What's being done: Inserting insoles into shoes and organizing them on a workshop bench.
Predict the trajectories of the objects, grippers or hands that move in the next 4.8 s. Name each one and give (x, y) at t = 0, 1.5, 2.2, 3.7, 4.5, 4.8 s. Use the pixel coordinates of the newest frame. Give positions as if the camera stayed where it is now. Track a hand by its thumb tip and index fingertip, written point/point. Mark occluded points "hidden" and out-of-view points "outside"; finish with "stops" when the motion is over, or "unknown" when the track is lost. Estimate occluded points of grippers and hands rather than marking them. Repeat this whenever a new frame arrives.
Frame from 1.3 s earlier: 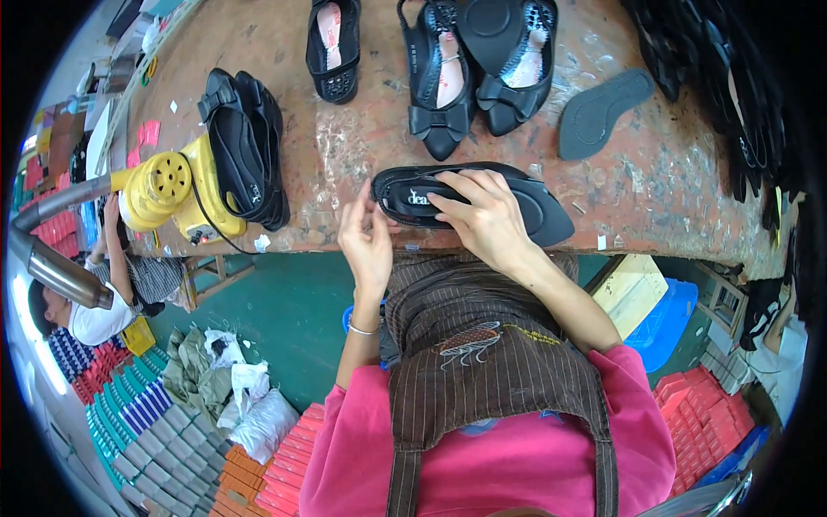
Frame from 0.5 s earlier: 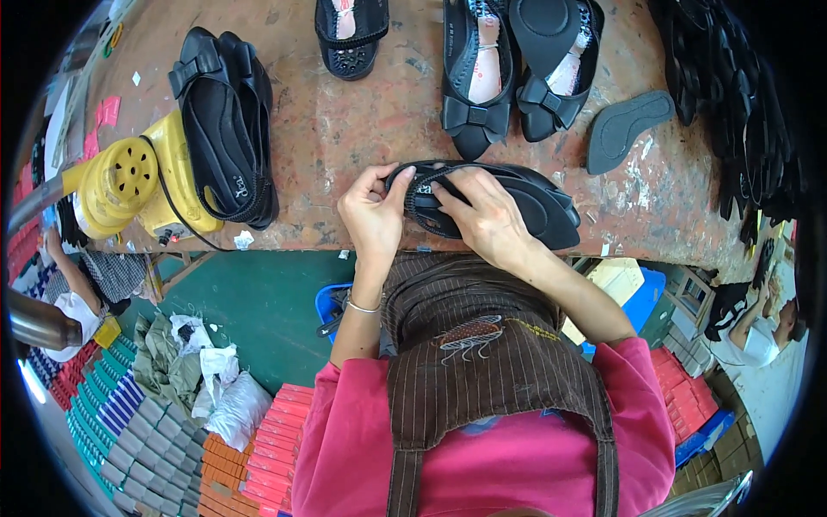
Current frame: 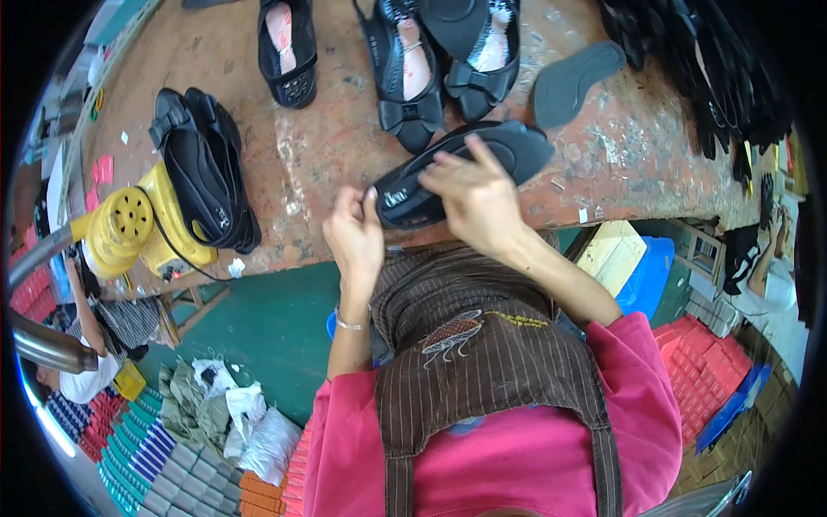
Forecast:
black slingback shoe with bow: (459, 174) (520, 147) (524, 146) (176, 156) stops
black slingback shoe with bow: (287, 47) (287, 47) (287, 47) (287, 47) (480, 191) (458, 195)
black insole with white logo: (463, 172) (517, 156) (519, 154) (178, 168) stops
black insole with white logo: (575, 80) (575, 80) (575, 80) (612, 163) (529, 201) (473, 194)
left hand: (371, 190)/(369, 205) (498, 257)/(498, 230) (495, 255)/(497, 222) (289, 81)/(218, 53) (384, 229)/(373, 172) (391, 218)/(365, 190)
right hand: (459, 187)/(439, 166) (498, 179)/(503, 131) (508, 144)/(510, 120) (612, 145)/(596, 121) (480, 224)/(470, 204) (429, 215)/(418, 195)

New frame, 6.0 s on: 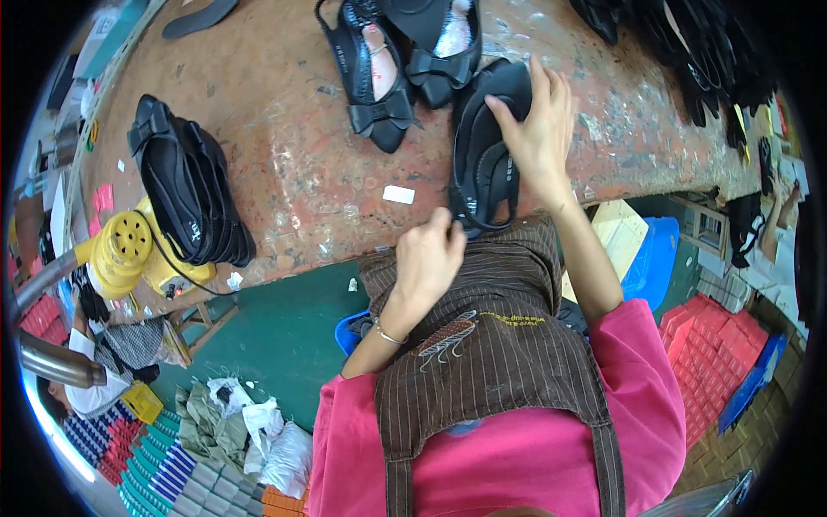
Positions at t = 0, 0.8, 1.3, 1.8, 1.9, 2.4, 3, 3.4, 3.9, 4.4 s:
black slingback shoe with bow: (487, 149) (498, 132) (498, 131) (501, 135) (500, 129) (493, 149) (162, 182) (158, 165) stops
black slingback shoe with bow: (372, 71) (372, 71) (372, 71) (372, 71) (372, 71) (372, 71) (372, 71) (372, 71) (311, 76) (321, 89)
black insole with white logo: (488, 142) (498, 145) (498, 141) (500, 148) (500, 143) (491, 160) (167, 190) (162, 176) stops
black insole with white logo: (417, 17) (417, 17) (417, 17) (417, 17) (417, 17) outside outside (521, 30) (595, 77) (687, 154)
black insole with white logo: outside outside outside outside outside outside outside outside outside (534, 14)
left hand: (454, 224)/(442, 232) (498, 253)/(497, 220) (500, 241)/(498, 212) (500, 244)/(502, 203) (502, 241)/(504, 201) (451, 177)/(443, 168) (164, 218)/(149, 212) (315, 105)/(289, 69) (391, 88)/(359, 56) (506, 22)/(493, 23)
right hand: (498, 101)/(517, 71) (499, 160)/(502, 116) (496, 146)/(496, 98) (491, 126)/(490, 110) (491, 127)/(489, 115) outside outside (533, 14)/outside (582, 89)/(599, 58) (681, 163)/(662, 103)

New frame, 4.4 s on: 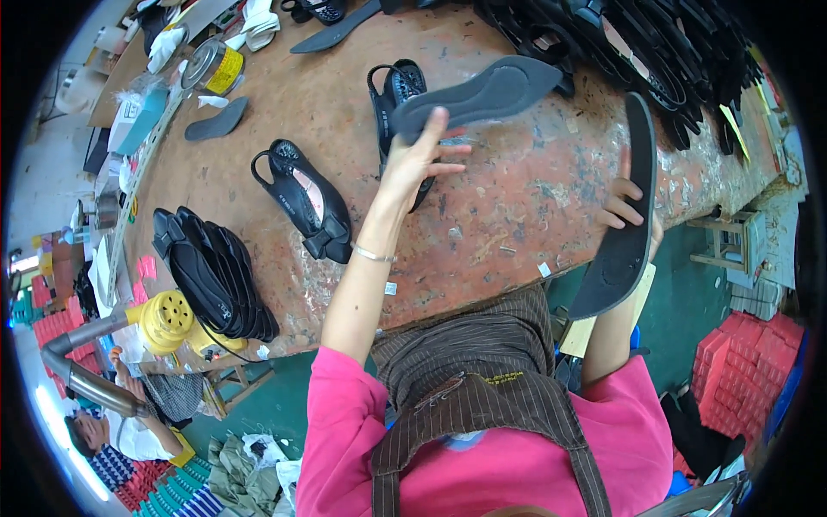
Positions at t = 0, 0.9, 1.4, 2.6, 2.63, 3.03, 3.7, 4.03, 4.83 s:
black slingback shoe with bow: (401, 110) (423, 271) (442, 273) (443, 273) (443, 273) (440, 238) (441, 220) (446, 220) (450, 221)
black insole with white logo: (625, 213) (548, 241) (448, 277) (441, 270) (441, 270) (434, 235) (437, 232) (444, 233) (449, 234)
black insole with white logo: (478, 98) (482, 136) stops
left hand: (447, 119)/(446, 117) (484, 292)/(470, 259) (382, 299)/(364, 278) (380, 272)/(381, 269) (381, 272)/(382, 270) (438, 309)/(428, 317) (479, 322)/(467, 291) (475, 318)/(469, 298) (474, 315)/(465, 279)
right hand: (643, 212)/(619, 151) (552, 232)/(539, 198) (441, 289)/(425, 275) (441, 298)/(412, 286) (445, 296)/(417, 283) (437, 182)/(452, 142) (445, 230)/(426, 204) (438, 222)/(435, 207) (444, 215)/(439, 201)

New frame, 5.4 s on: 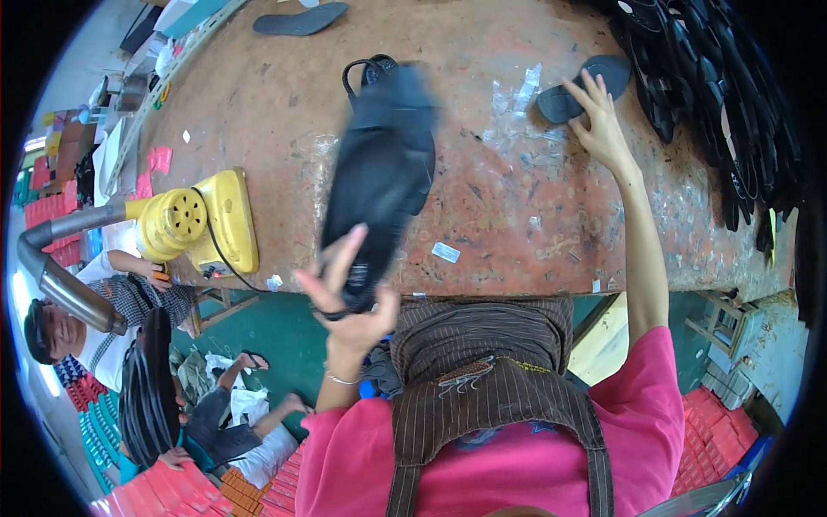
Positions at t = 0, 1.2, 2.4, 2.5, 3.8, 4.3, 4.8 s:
black slingback shoe with bow: (377, 72) (475, 231) (452, 227) (453, 228) (502, 197) stops
black slingback shoe with bow: (381, 181) (286, 229) stops
black insole with white logo: (375, 200) (285, 235) stops
black insole with white logo: (584, 88) (506, 240) (466, 232) (466, 232) (504, 221) (500, 205) (500, 206)
left hand: (375, 276)/(305, 244) (378, 239)/(372, 218) (410, 215)/(400, 205) (409, 213)/(400, 205) (509, 313)/(506, 283) (504, 308)/(506, 283) (506, 305)/(508, 278)
right hand: (585, 112)/(571, 81) (480, 251)/(466, 231) (450, 244)/(437, 222) (449, 245)/(436, 223) (503, 261)/(486, 226) (496, 216)/(495, 176) (502, 213)/(495, 169)

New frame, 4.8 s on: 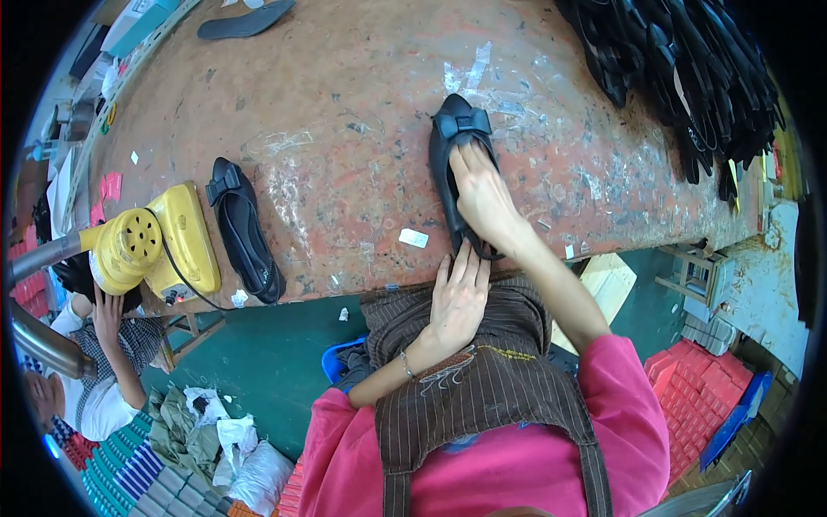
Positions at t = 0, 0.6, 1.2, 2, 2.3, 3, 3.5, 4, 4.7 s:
black slingback shoe with bow: (467, 172) (463, 168) (469, 175) (185, 161) (230, 212) stops
black insole with white logo: (468, 184) (464, 180) (469, 183) (193, 172) (228, 222) (235, 230) stops
black slingback shoe with bow: hidden hidden hidden hidden hidden hidden (592, 2) (452, 110) (472, 99)
left hand: (483, 285)/(481, 257) (480, 278)/(479, 248) (462, 241)/(447, 250) (188, 202)/(185, 197) (204, 237)/(197, 229) (212, 251)/(203, 240) (247, 247)/(207, 231) (359, 205)/(322, 170) outside
right hand: (468, 193)/(457, 150) (461, 166)/(456, 153) (473, 256)/(450, 245) unknown

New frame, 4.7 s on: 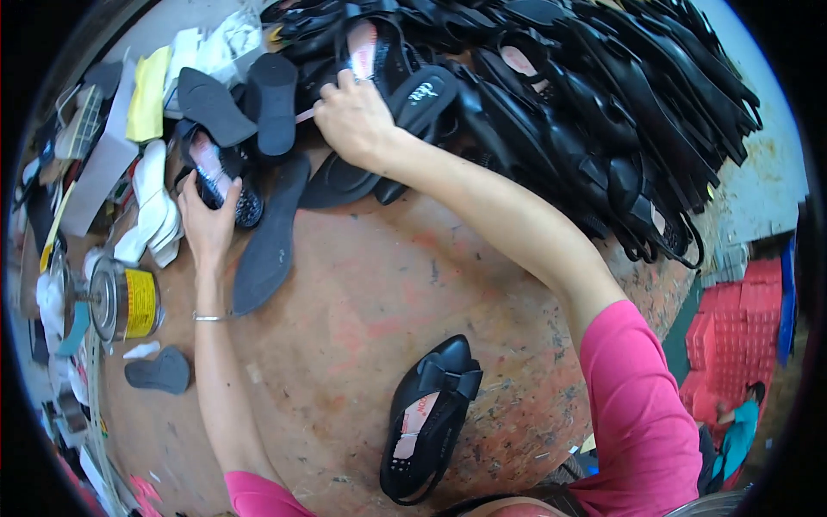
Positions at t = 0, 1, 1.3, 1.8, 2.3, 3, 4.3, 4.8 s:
black slingback shoe with bow: (368, 54) (446, 502) outside (460, 500) outside outside outside outside
black slingback shoe with bow: (216, 171) (339, 424) stops
black insole with white logo: (385, 140) (473, 479) outside (559, 416) (570, 420) outside outside (475, 497)
left hand: (236, 182)/(192, 171) (325, 460)/(301, 434) (404, 501)/(377, 483) (421, 410)/(377, 400) outside outside (400, 515)/(393, 514) (455, 509)/(454, 513)
right hand: (332, 119)/(334, 115) (381, 481)/(385, 468) (458, 489)/(456, 492) (555, 400)/(575, 373) (551, 418)/(544, 397) (478, 516)/outside outside (487, 472)/(483, 457)

